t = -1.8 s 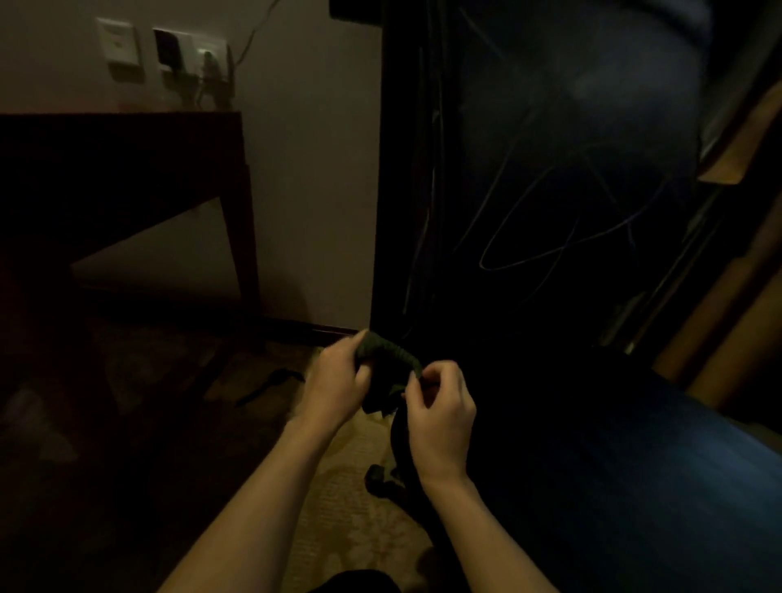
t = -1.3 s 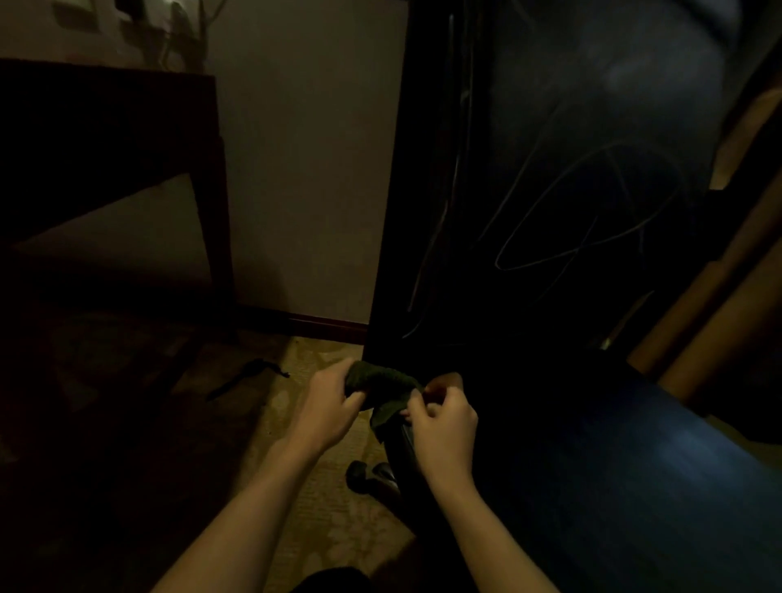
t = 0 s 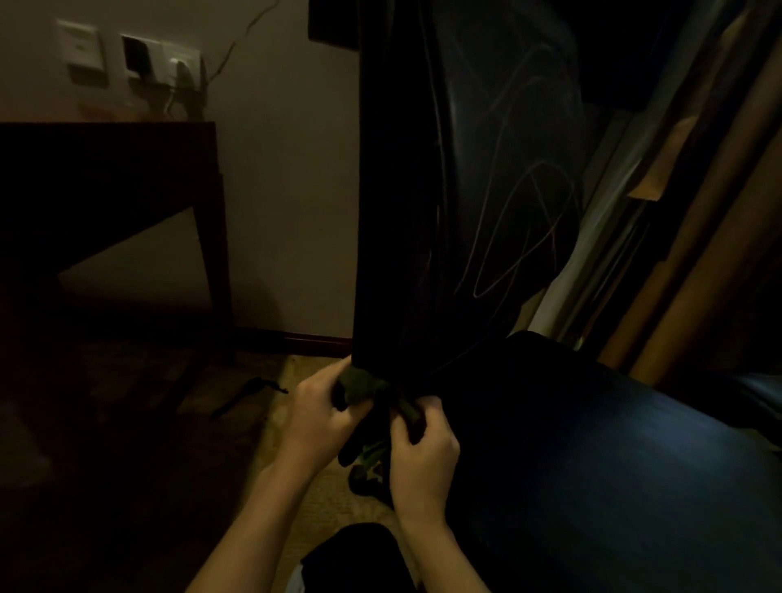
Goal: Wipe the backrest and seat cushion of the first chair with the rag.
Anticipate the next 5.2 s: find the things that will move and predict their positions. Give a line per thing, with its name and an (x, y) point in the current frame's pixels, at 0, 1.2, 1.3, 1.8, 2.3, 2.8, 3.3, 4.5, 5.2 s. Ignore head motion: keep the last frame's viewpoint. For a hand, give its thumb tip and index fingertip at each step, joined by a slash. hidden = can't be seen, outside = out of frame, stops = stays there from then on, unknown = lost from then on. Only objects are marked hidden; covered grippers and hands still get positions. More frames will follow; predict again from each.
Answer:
dark green rag: (376, 401) (418, 263) (440, 190) (424, 236) (404, 306) (424, 80) (419, 204) (421, 235) (405, 309)
black leather swivel chair with chalk marks: (501, 355) (506, 339) (495, 350) (490, 336) (501, 327) (481, 302) (495, 285) (522, 307) (523, 299)
left hand: (379, 390)/(380, 360) (394, 273)/(387, 266) (414, 207)/(406, 208) (407, 248)/(314, 218) (381, 312)/(357, 292) (397, 85)/(387, 100) (406, 211)/(397, 195) (410, 240)/(378, 214) (401, 310)/(398, 288)
right hand: (397, 410)/(400, 399) (451, 269)/(468, 256) (466, 195)/(492, 188) (426, 243)/(466, 226) (422, 295)/(438, 291) (438, 64)/(463, 60) (436, 184)/(449, 184) (438, 227)/(445, 225) (415, 326)/(426, 315)

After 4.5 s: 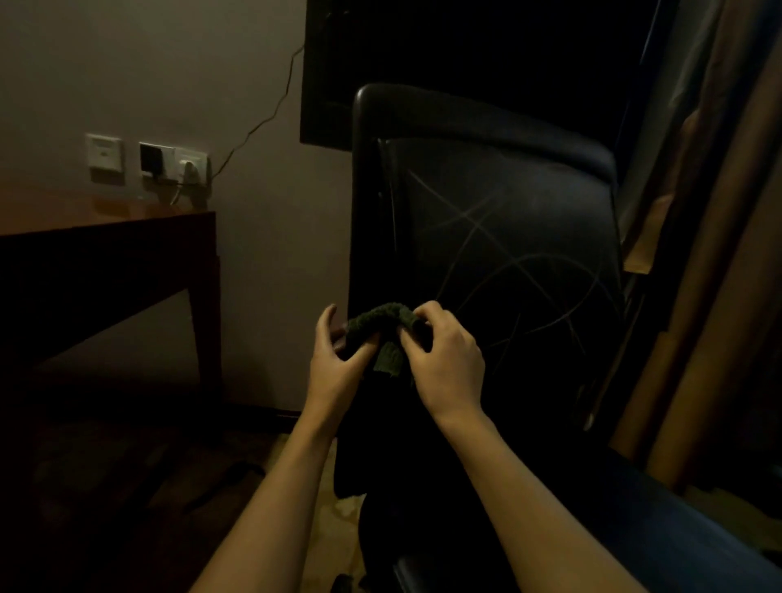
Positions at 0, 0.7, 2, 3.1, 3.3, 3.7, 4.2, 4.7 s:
dark green rag: (387, 330) (378, 404) (367, 405) (455, 450) (452, 443) (498, 430) (721, 301) (733, 217)
black leather swivel chair with chalk marks: (495, 410) (503, 394) (495, 404) (516, 428) (523, 423) (540, 390) (507, 356) (507, 356)
left hand: (377, 335)/(348, 307) (375, 404)/(373, 379) (359, 416)/(344, 392) (448, 450)/(436, 428) (450, 450)/(436, 420) (481, 442)/(479, 435) (703, 298)/(704, 295) (737, 215)/(729, 218)
right hand: (401, 325)/(409, 322) (387, 423)/(398, 412) (386, 425)/(383, 414) (472, 460)/(471, 461) (473, 465)/(467, 460) (521, 432)/(517, 428) (738, 303)/(732, 298) (735, 218)/(727, 221)

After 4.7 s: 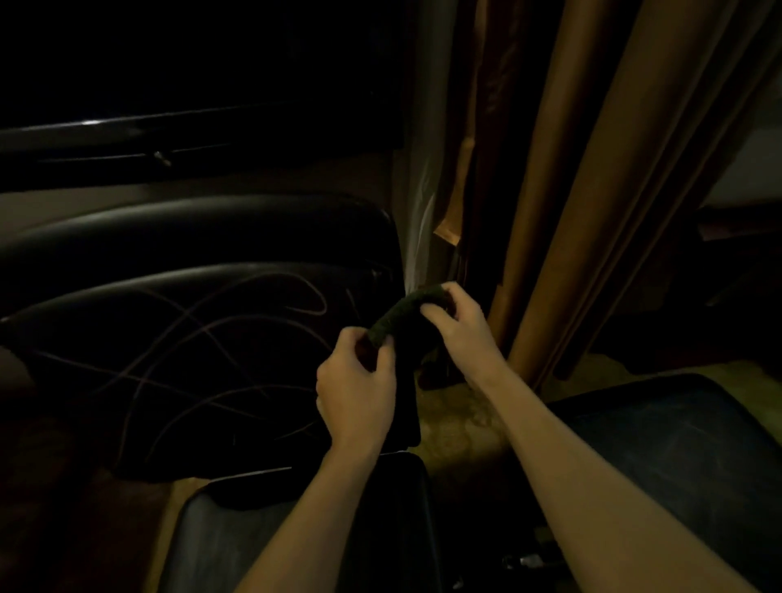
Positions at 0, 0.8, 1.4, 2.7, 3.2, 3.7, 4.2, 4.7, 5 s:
dark green rag: (404, 313) (335, 215) (382, 264) (395, 372) (426, 405) (437, 459) (444, 471) (455, 376) (437, 351)
black leather swivel chair with chalk marks: (257, 422) (257, 422) (257, 422) (257, 422) (257, 422) (295, 449) (330, 466) (425, 546) (425, 546)
left hand: (388, 332)/(380, 335) (307, 212)/(301, 218) (362, 265)/(354, 266) (393, 398)/(384, 402) (418, 435)/(413, 444) (429, 483)/(429, 493) (441, 478)/(446, 495) (435, 406)/(428, 416) (422, 370)/(401, 368)
right hand: (422, 299)/(417, 299) (346, 206)/(361, 203) (390, 275)/(407, 267) (387, 368)/(388, 344) (421, 400)/(424, 372) (430, 460)/(434, 426) (446, 467)/(444, 450) (459, 368)/(457, 348) (446, 347)/(454, 331)

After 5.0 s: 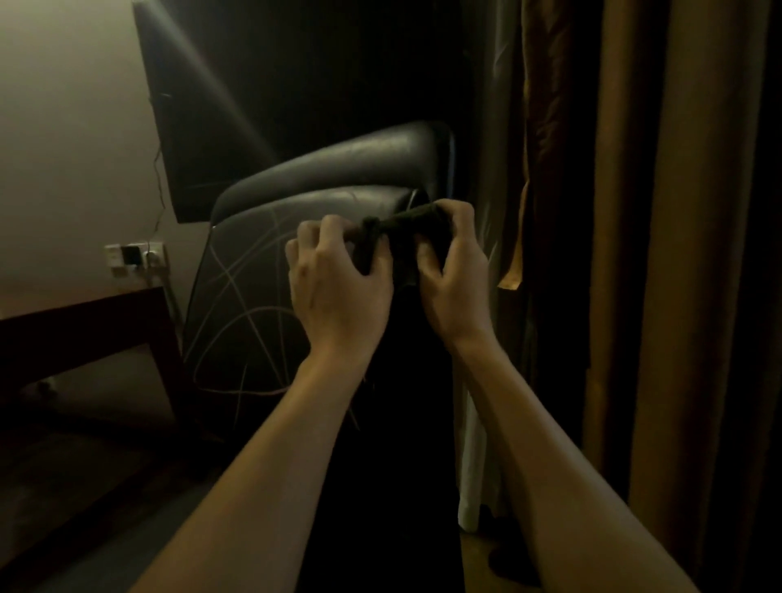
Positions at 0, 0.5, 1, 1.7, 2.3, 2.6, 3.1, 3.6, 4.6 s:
dark green rag: (403, 229) (403, 304) (400, 465) (407, 464) (396, 390) (400, 468) (402, 402) (387, 494) (327, 510)
left hand: (377, 234)/(357, 233) (380, 318)/(363, 309) (389, 499)/(369, 481) (399, 491)/(384, 480) (384, 396)/(368, 394) (393, 489)/(377, 481) (393, 423)/(381, 412) (370, 504)/(364, 497) (297, 518)/(296, 516)
right hand: (420, 242)/(426, 214) (418, 316)/(427, 299) (410, 461)/(414, 445) (408, 477)/(412, 451) (403, 405)/(407, 391) (409, 468)/(412, 444) (406, 424)/(409, 404) (410, 496)/(409, 476) (355, 506)/(356, 492)

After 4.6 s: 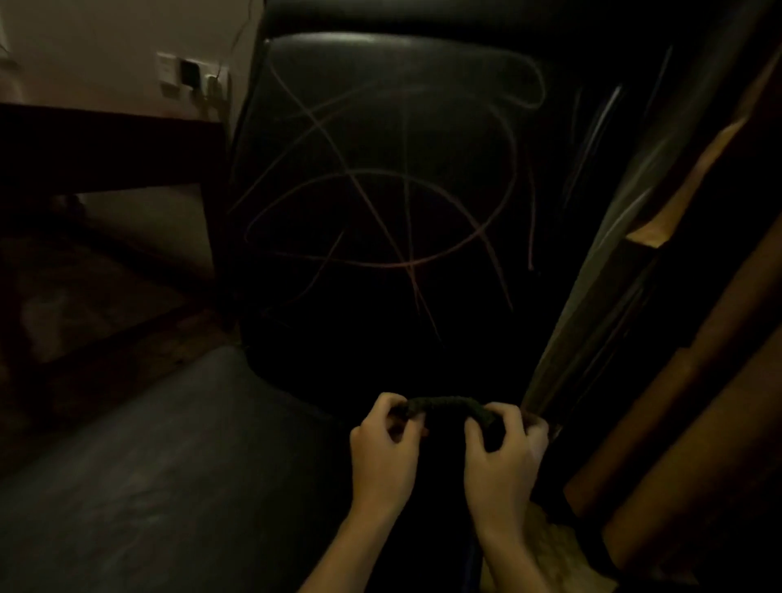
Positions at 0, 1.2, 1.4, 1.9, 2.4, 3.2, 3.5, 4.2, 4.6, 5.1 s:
dark green rag: (446, 410) (588, 75) (580, 69) (554, 61) (549, 66) (409, 31) (291, 31) (553, 61) (533, 53) (283, 26)
black leather swivel chair with chalk marks: (348, 336) (348, 336) (348, 336) (348, 336) (348, 336) (375, 268) (381, 246) (365, 145) (373, 64) (323, 31)
left hand: (416, 408)/(419, 407) (551, 58)/(556, 45) (542, 52)/(548, 34) (517, 38)/(518, 36) (509, 44)/(503, 47) (375, 30)/(365, 19) (267, 30)/(259, 30) (517, 50)/(506, 47) (498, 48)/(482, 45) (265, 24)/(249, 22)
right hand: (470, 412)/(478, 401) (610, 99)/(614, 111) (606, 89)/(609, 107) (585, 67)/(596, 86) (578, 70)/(589, 88) (434, 34)/(447, 30) (315, 30)/(325, 15) (590, 75)/(603, 69) (552, 54)/(577, 68) (305, 26)/(315, 20)

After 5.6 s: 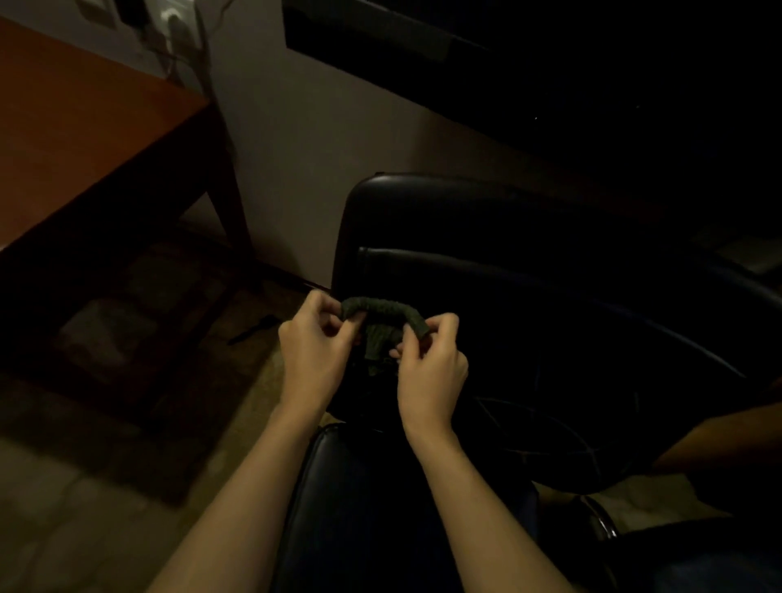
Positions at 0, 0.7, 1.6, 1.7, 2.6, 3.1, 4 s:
dark green rag: (382, 322) (420, 305) (479, 368) (489, 359) (540, 371) (547, 359) (670, 372)
black leather swivel chair with chalk marks: (501, 397) (516, 411) stops
left hand: (359, 313)/(342, 320) (402, 299)/(383, 297) (461, 358)/(441, 356) (471, 349)/(455, 350) (520, 361)/(484, 365) (523, 355)/(531, 375) (637, 378)/(653, 394)
right hand: (408, 328)/(419, 332) (445, 308)/(461, 313) (503, 371)/(510, 377) (520, 361)/(524, 366) (567, 382)/(545, 394) (567, 366)/(550, 375) (707, 383)/(681, 403)

